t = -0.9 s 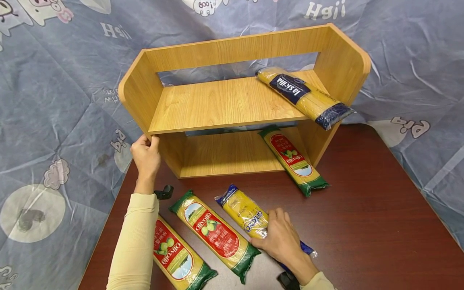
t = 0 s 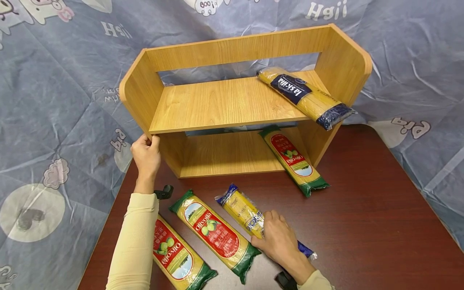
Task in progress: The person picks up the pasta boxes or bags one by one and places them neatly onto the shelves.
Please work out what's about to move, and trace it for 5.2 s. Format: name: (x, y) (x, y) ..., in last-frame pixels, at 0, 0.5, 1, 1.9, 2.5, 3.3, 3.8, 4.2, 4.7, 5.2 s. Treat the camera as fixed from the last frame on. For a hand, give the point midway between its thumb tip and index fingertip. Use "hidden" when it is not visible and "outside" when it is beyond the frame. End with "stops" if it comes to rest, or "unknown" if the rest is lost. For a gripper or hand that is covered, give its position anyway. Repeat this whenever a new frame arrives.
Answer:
yellow and blue Ankara spaghetti bag: (265, 227) (265, 228) (265, 227) (269, 224) (274, 207) (283, 166) (280, 139) (274, 124) (265, 111) (263, 103)
right hand: (264, 231) (263, 232) (265, 231) (268, 222) (275, 208) (288, 170) (286, 146) (284, 128) (275, 116) (271, 107)

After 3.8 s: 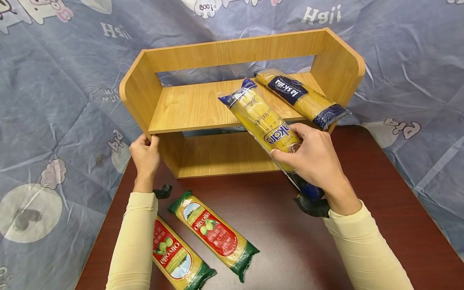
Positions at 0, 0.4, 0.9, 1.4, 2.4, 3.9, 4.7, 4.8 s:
yellow and blue Ankara spaghetti bag: (278, 138) (272, 123) (264, 111) (261, 103) (255, 97) stops
right hand: (284, 145) (282, 128) (273, 116) (269, 107) (258, 102) (254, 104) (260, 81) (261, 79)

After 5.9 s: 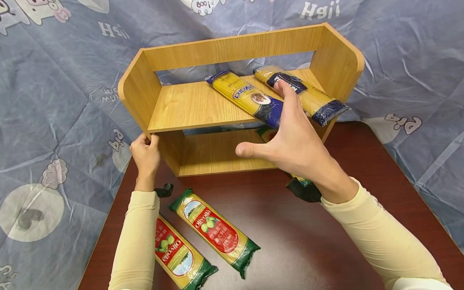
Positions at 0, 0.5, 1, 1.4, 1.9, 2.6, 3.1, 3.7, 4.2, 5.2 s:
right hand: (262, 112) (262, 144) (255, 171) (245, 190) (236, 208) (231, 220) (229, 223) (227, 231) (228, 237) (231, 234)

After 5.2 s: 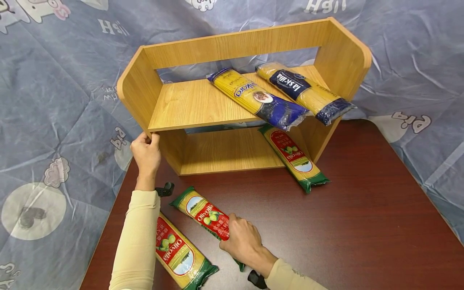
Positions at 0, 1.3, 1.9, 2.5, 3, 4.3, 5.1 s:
green and red Olivoila spaghetti bag: (218, 226) (239, 190) (240, 172) (236, 162) (233, 158) stops
right hand: (233, 234) (251, 198) (253, 181) (247, 171) (243, 165) stops

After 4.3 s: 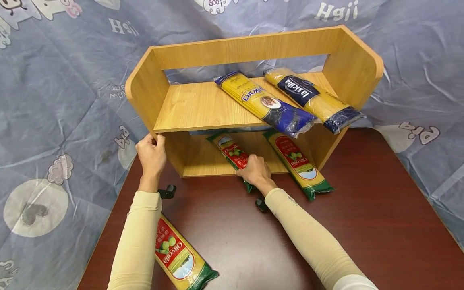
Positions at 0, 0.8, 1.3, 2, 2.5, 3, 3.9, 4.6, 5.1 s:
right hand: (248, 168) (247, 170) (245, 168) (241, 168) (240, 175) (235, 189) (214, 217) (194, 240) (187, 245)

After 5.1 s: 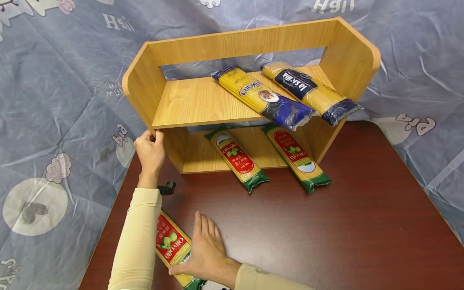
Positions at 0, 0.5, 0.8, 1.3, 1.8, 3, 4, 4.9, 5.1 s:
green and red Olivoila spaghetti bag: (172, 243) (172, 243) (172, 243) (173, 241) (174, 238) (192, 217) (214, 189) (217, 175) (216, 172)
right hand: (188, 241) (182, 253) (184, 251) (190, 253) (192, 253) (209, 233) (230, 204) (232, 188) (231, 185)

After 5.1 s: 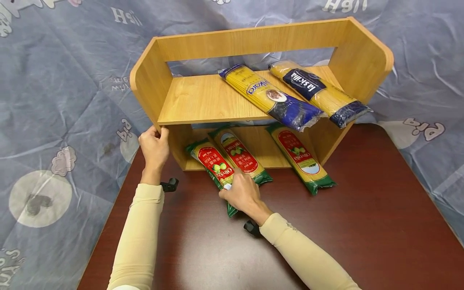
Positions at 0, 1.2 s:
green and red Olivoila spaghetti bag: (220, 170) (216, 159)
right hand: (234, 184) (228, 170)

